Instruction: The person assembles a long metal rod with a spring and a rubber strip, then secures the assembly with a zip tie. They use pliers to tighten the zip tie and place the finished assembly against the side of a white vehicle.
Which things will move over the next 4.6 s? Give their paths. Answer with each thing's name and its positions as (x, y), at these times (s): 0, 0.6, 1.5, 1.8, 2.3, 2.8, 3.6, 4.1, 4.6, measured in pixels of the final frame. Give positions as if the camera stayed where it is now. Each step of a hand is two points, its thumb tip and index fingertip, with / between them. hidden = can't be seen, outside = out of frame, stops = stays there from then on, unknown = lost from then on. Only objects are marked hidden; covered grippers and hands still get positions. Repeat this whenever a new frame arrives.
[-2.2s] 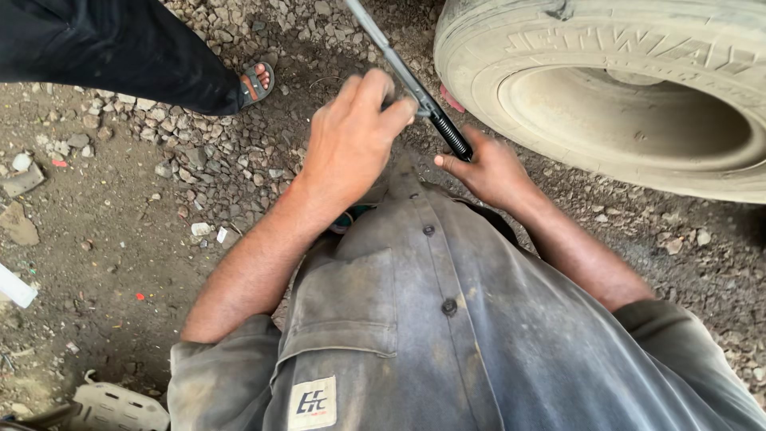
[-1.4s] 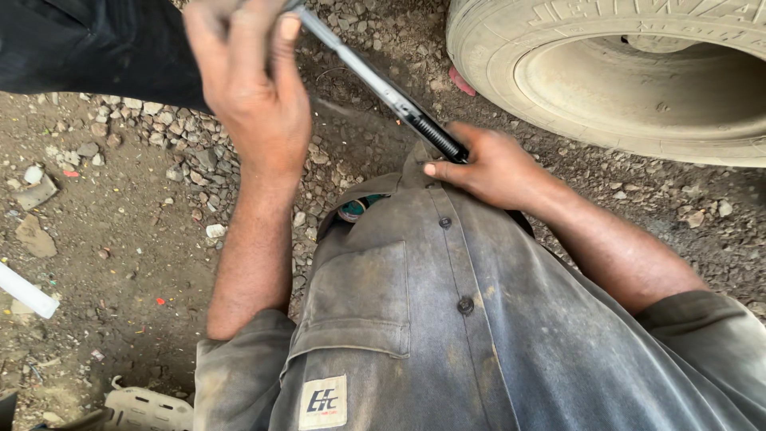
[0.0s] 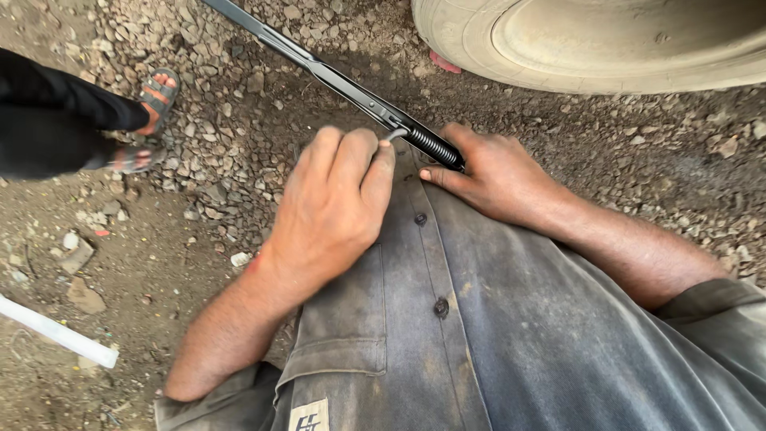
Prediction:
black metal wiper arm with spring and hose: (317, 68) (309, 86) (325, 72) (330, 63) (335, 68) (356, 88) (360, 94) (355, 101) (357, 110)
left hand: (381, 169)/(383, 138) (392, 161)/(394, 135) (388, 145)/(377, 127) (386, 132)/(376, 121) (401, 142)/(396, 125) (384, 128)/(386, 116) (387, 129)/(384, 123) (376, 133)/(379, 135) (370, 142)/(380, 133)
right hand: (420, 176)/(438, 147) (424, 187)/(443, 161) (426, 182)/(446, 151) (421, 180)/(447, 159) (417, 176)/(444, 150) (431, 185)/(434, 139) (450, 171)/(420, 142) (451, 175)/(418, 147) (444, 177)/(416, 149)

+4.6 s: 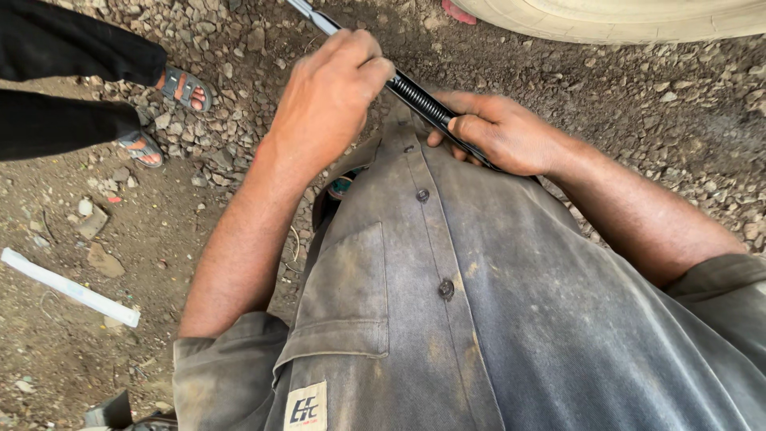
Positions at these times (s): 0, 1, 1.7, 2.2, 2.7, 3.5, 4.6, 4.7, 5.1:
black metal wiper arm with spring and hose: (353, 46) (377, 40) (297, 5) (259, 27) (249, 18) (234, 4) outside outside outside
left hand: (368, 83)/(379, 72) (384, 68)/(368, 47) unknown
right hand: (451, 125)/(421, 95) (450, 122)/(452, 104) (392, 89)/(392, 80) (384, 110)/(401, 100) (467, 72)/(448, 36) (313, 59)/(302, 36) outside outside outside

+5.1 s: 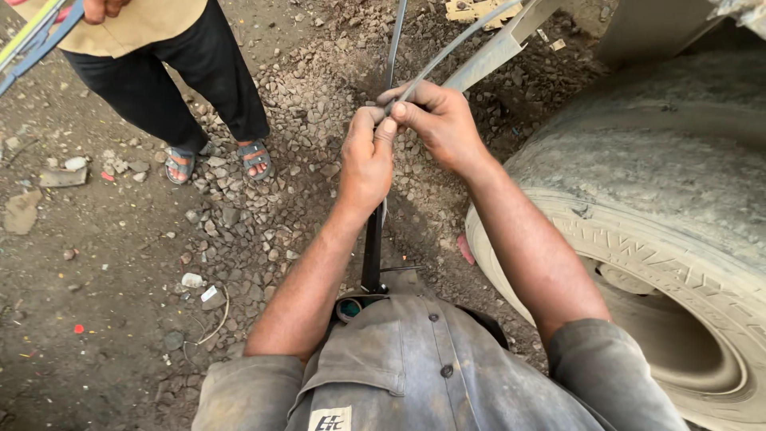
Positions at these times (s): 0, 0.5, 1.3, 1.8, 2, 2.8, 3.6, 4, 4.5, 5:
black metal wiper arm with spring and hose: (385, 108) (384, 112) (378, 130) (379, 155) (392, 162) (416, 167) (445, 175) (456, 171) (467, 171) (466, 176)
left hand: (391, 117)/(388, 121) (393, 129)/(387, 126) (389, 155)/(389, 148) (400, 183)/(394, 177) (405, 188)/(402, 178) (424, 193)/(427, 182) (423, 193)/(421, 188) (430, 190)/(435, 191) (438, 196)/(442, 205) (435, 203)/(440, 212)
right hand: (396, 108)/(385, 100) (408, 98)/(398, 113) (410, 137)/(398, 134) (418, 184)/(413, 172) (427, 188)/(420, 174) (448, 197)/(443, 189) (449, 159)/(446, 155) (470, 167)/(465, 161) (470, 168)/(468, 158) (486, 156)/(483, 147)

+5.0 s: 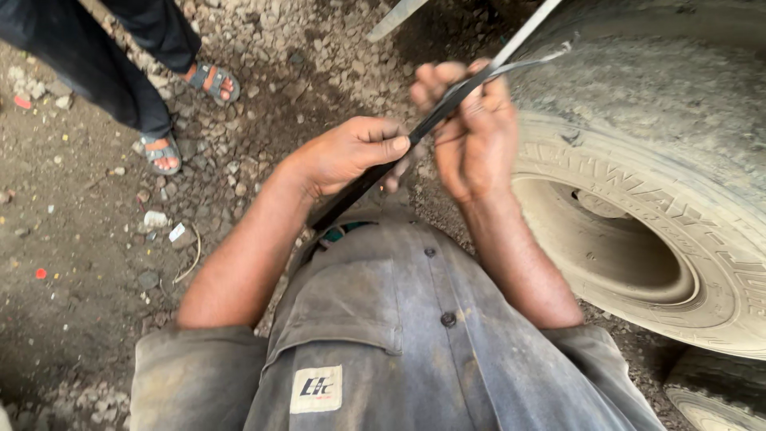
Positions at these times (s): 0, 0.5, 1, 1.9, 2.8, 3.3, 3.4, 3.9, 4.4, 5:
black metal wiper arm with spring and hose: (449, 105) (448, 116) (459, 134) (464, 57) (444, 73) (422, 91) (417, 90) (411, 94) (419, 95) (418, 107)
left hand: (410, 141)/(417, 151) (403, 152)/(408, 172) (411, 167)/(413, 185) (374, 162)/(379, 173) outside (425, 22)/(450, 26) (417, 27)/(436, 32) (397, 26)/(427, 33) (398, 8)/(422, 14) (433, 60)/(453, 17)
right hand: (475, 79)/(472, 66) (484, 101)/(471, 78) (474, 130)/(469, 105) (535, 5)/outside (448, 34)/(422, 39) (422, 96)/(399, 90) (415, 100)/(393, 95) (414, 104)/(391, 109) (429, 107)/(407, 109) (411, 119)/(407, 122)

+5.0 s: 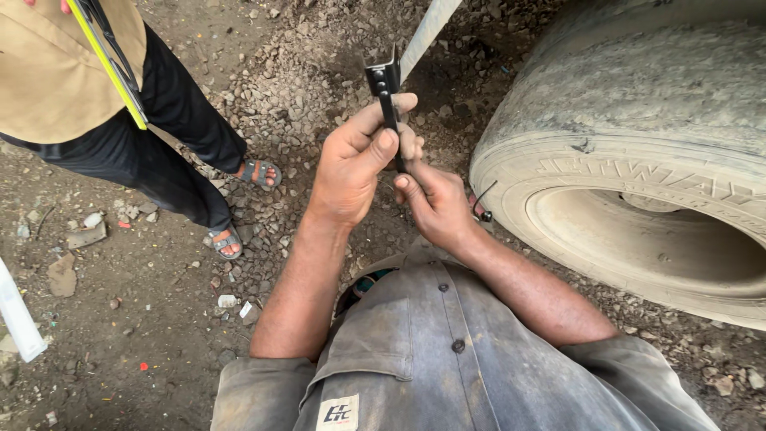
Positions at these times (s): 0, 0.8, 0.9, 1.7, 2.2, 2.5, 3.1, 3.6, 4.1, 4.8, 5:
black metal wiper arm with spring and hose: (400, 165) (397, 123) (393, 110) (394, 135) (388, 114) (404, 104) (388, 126) (402, 117) (358, 119) (384, 102) (387, 97)
left hand: (394, 132)/(405, 96) (392, 139)/(401, 124) (387, 137)/(396, 123) (406, 138)/(396, 132) (391, 122)/(389, 104) (409, 112)/(391, 95) (407, 118)/(401, 108) (411, 102)/(401, 80) outside outside outside
right hand: (401, 175)/(400, 177) (411, 108)/(391, 85) (404, 105)/(388, 81) (421, 79)/(411, 63) (425, 73)/(411, 56) (436, 76)/(425, 49) (431, 83)/(421, 92) (430, 77)/(432, 97) (393, 216)/(386, 190) (431, 204)/(427, 209) (438, 200)/(434, 207)

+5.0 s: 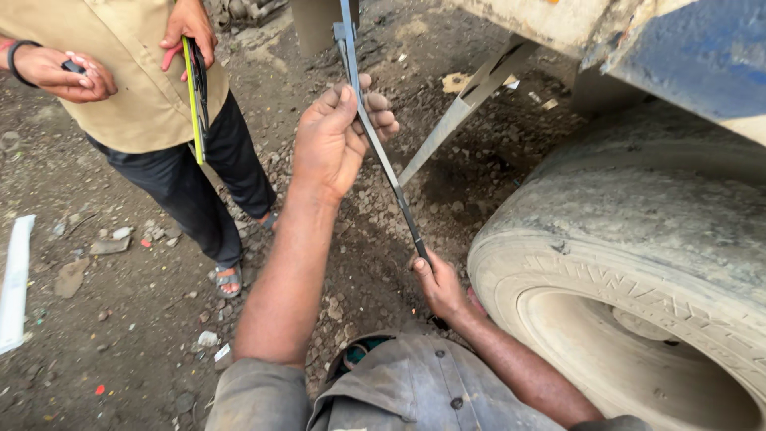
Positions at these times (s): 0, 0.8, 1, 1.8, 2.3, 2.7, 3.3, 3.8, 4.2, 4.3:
black metal wiper arm with spring and hose: (385, 165) (401, 163) (390, 151) (277, 107) (263, 174) (239, 167) (218, 208) (106, 244) (19, 230) (16, 220)
wiper blade with yellow edge guard: (194, 72) (194, 72) (194, 72) (194, 72) (194, 72) (194, 72) (194, 72) outside outside outside
left hand: (345, 88)/(368, 80) (370, 137)/(361, 129) (374, 167)/(374, 164) (188, 169)/(191, 166) (69, 105)/(57, 100) (82, 101)/(39, 74) (25, 132)/(3, 112) outside outside outside
right hand: (416, 259)/(413, 267) (426, 247)/(421, 251) (415, 223)/(408, 225) (284, 178)/(282, 184) (266, 248)/(264, 245) (243, 227)/(252, 225) (233, 248)/(233, 246) (145, 267)/(147, 272) (52, 247)/(54, 252) (44, 245)/(45, 249)

